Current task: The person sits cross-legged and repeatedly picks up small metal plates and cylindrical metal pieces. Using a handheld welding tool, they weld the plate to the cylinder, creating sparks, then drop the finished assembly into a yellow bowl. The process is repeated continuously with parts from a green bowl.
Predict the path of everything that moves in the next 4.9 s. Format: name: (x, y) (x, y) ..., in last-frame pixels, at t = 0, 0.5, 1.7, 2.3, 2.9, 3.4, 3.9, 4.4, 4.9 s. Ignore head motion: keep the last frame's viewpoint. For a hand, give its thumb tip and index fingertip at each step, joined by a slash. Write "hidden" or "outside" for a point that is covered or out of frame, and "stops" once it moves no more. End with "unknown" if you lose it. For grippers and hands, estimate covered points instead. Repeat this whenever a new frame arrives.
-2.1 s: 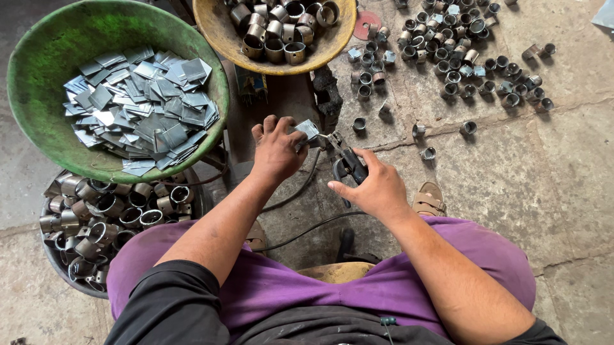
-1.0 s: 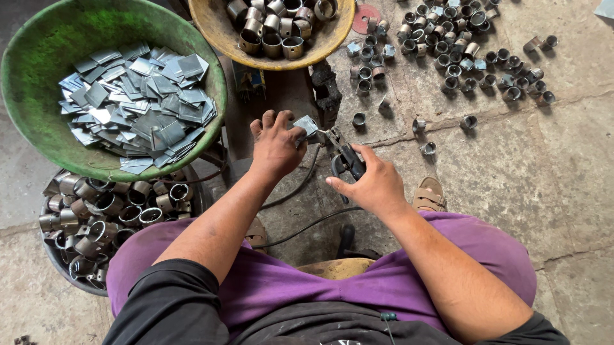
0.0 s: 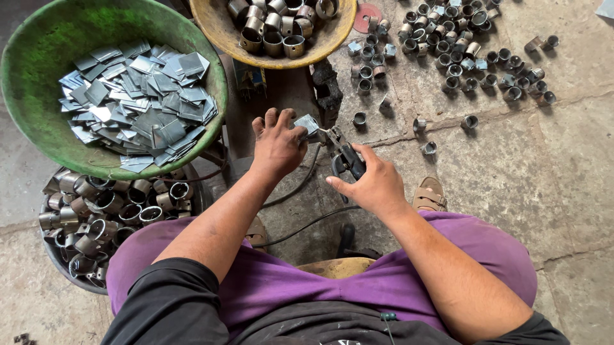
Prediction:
black welding electrode holder: (348, 158) (349, 157) (369, 143) (367, 144) (364, 146) (352, 153) (350, 154) (358, 143) (348, 139)
left hand: (303, 145)/(302, 135) (294, 146)/(300, 131) (299, 147)/(301, 133) (305, 141)/(301, 134) (304, 139)/(300, 134) (306, 145)/(300, 136) (302, 147)/(301, 131) (303, 146)/(300, 137) (275, 94)/(266, 98)
right hand: (328, 181)/(354, 147) (328, 182)/(351, 150) (364, 145)/(369, 135) (361, 151)/(364, 136) (357, 154)/(363, 138) (355, 167)/(360, 154) (351, 168)/(357, 154) (356, 159)/(364, 146) (348, 163)/(358, 140)

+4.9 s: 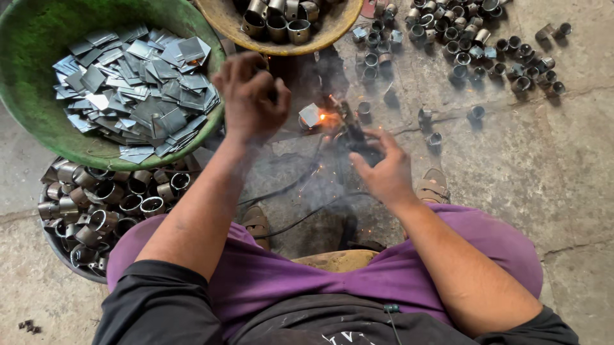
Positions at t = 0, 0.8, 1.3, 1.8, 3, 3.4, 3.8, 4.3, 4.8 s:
black welding electrode holder: (353, 131) (323, 158) (323, 158) (322, 160) (461, 123) (492, 119) (479, 122) (466, 127) (461, 128)
small square metal plate: (310, 114) (310, 114) (310, 114) (310, 114) (336, 149) hidden hidden hidden hidden
short metal cylinder: (308, 124) (308, 124) hidden hidden (332, 152) hidden hidden hidden hidden
short metal cylinder: hidden hidden hidden hidden hidden hidden (315, 20) (331, 35) (351, 53)
left hand: (278, 85)/(270, 89) (233, 60)/(224, 79) (237, 58)/(226, 82) (243, 56)/(228, 49) (329, 165)/(350, 125) (326, 36)/(319, 17) (319, 35)/(311, 27) (343, 20)/(339, 22) (347, 72)/(337, 53)
right hand: (353, 156)/(363, 133) (326, 175)/(329, 153) (326, 174)/(329, 150) (327, 179)/(330, 154) (473, 121)/(471, 104) (508, 117)/(495, 106) (494, 120)/(481, 111) (482, 122)/(472, 111) (480, 122)/(464, 117)

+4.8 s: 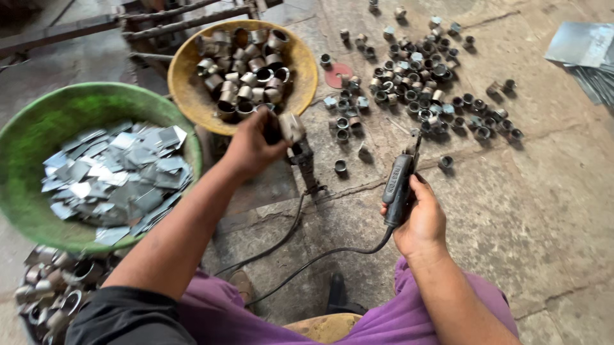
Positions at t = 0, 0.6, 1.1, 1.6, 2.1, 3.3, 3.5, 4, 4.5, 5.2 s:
black welding electrode holder: (400, 184) (353, 183) (351, 189) (339, 191) (334, 194) (309, 195) (304, 201) stops
short metal cylinder: (291, 127) (253, 181) (257, 184) stops
small square metal plate: hidden hidden hidden hidden (202, 186) (252, 180) stops
left hand: (289, 144)/(278, 129) (246, 202)/(250, 190) (136, 189)/(130, 173) (145, 195)/(144, 189) (209, 196)/(201, 185) (259, 189)/(251, 176) (260, 189)/(253, 182) (262, 189)/(255, 181) (261, 191)/(255, 182) (260, 191)/(252, 176)
right hand: (415, 177)/(401, 173) (361, 177)/(358, 175) (358, 184)/(356, 181) (344, 186)/(344, 180) (341, 188)/(341, 181) (309, 210)/(316, 190) (304, 215)/(313, 196) (301, 219)/(307, 202) stops

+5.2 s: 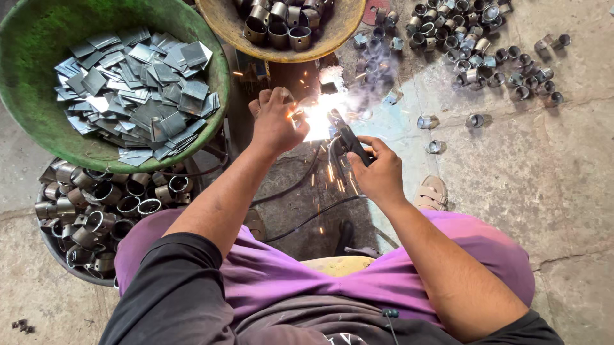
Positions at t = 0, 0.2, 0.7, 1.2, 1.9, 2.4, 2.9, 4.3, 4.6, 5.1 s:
black welding electrode holder: (351, 142) (355, 133) (325, 148) (319, 150) (331, 163) (414, 127) (425, 127) (432, 128) (424, 130) (421, 132)
left hand: (303, 124)/(295, 108) (295, 116)/(292, 96) (247, 63)/(240, 45) (248, 63)/(243, 47) (249, 65)/(244, 50) (308, 130)/(315, 78) (313, 125)/(321, 81) (299, 117)/(301, 104) (301, 112)/(294, 102) (189, 85)/(187, 64)
right hand: (351, 155)/(358, 140) (354, 148)/(362, 129) (334, 168)/(337, 149) (330, 169)/(330, 153) (329, 170)/(333, 152) (428, 122)/(420, 114) (440, 131)/(431, 118) (449, 128)/(441, 116) (442, 129)/(436, 117) (436, 133)/(431, 122)

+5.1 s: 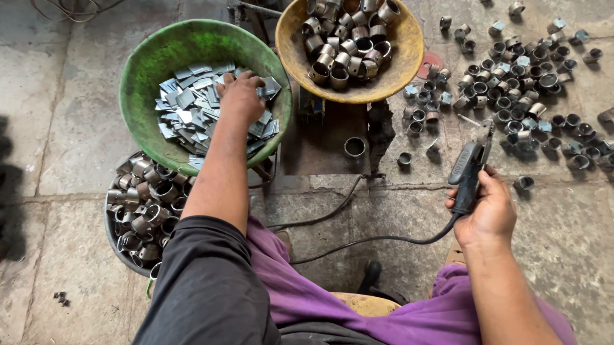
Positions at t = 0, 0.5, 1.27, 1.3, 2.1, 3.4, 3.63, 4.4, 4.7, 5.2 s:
black welding electrode holder: (470, 172) (450, 170) (429, 172) (428, 172) (403, 176) (398, 181) (396, 177) (373, 178) (369, 179) (367, 182)
small square metal plate: hidden (313, 101) (356, 142) (355, 143) (359, 140) hidden hidden (365, 141) (365, 141) hidden
left hand: (261, 102)/(262, 86) (306, 118)/(302, 105) (353, 155)/(349, 130) (353, 156)/(349, 130) (355, 155)/(352, 147) (344, 152)/(345, 141) (354, 156)/(356, 141) (331, 104)/(328, 92) (327, 103)/(325, 92) (326, 102)/(324, 90)
right hand: (486, 175)/(481, 164) (464, 171)/(463, 162) (439, 172)/(438, 166) (437, 172)/(437, 166) (384, 190)/(409, 172) (380, 193)/(402, 173) (379, 193)/(401, 173) (383, 198)/(387, 178) (377, 199)/(379, 182) (375, 200)/(378, 182)

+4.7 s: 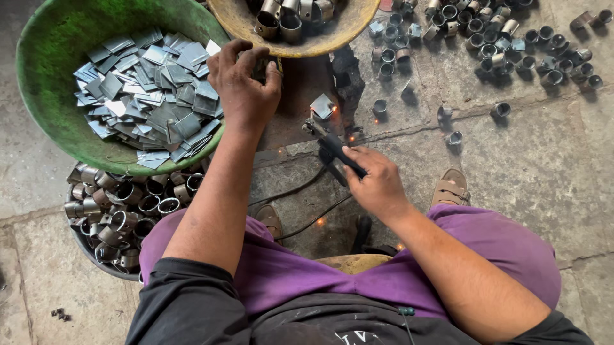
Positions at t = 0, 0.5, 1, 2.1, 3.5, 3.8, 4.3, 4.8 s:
black welding electrode holder: (334, 148) (334, 150) (351, 126) (437, 116) (437, 111) (427, 115) (422, 118) (416, 121)
short metal cylinder: hidden hidden hidden hidden (303, 96) (305, 113) stops
left hand: (270, 67)/(265, 54) (270, 66)/(263, 52) (266, 64)/(259, 43) (333, 123)/(340, 81) (298, 129)/(303, 110) (294, 143)/(303, 119) (199, 102)/(184, 87) (201, 99)/(188, 81)
right hand: (346, 167)/(345, 149) (344, 168)/(345, 149) (358, 146)/(363, 130) (459, 113)/(437, 115) (455, 107)/(439, 106) (444, 111)/(434, 107) (440, 115)/(429, 112) (432, 117)/(423, 113)

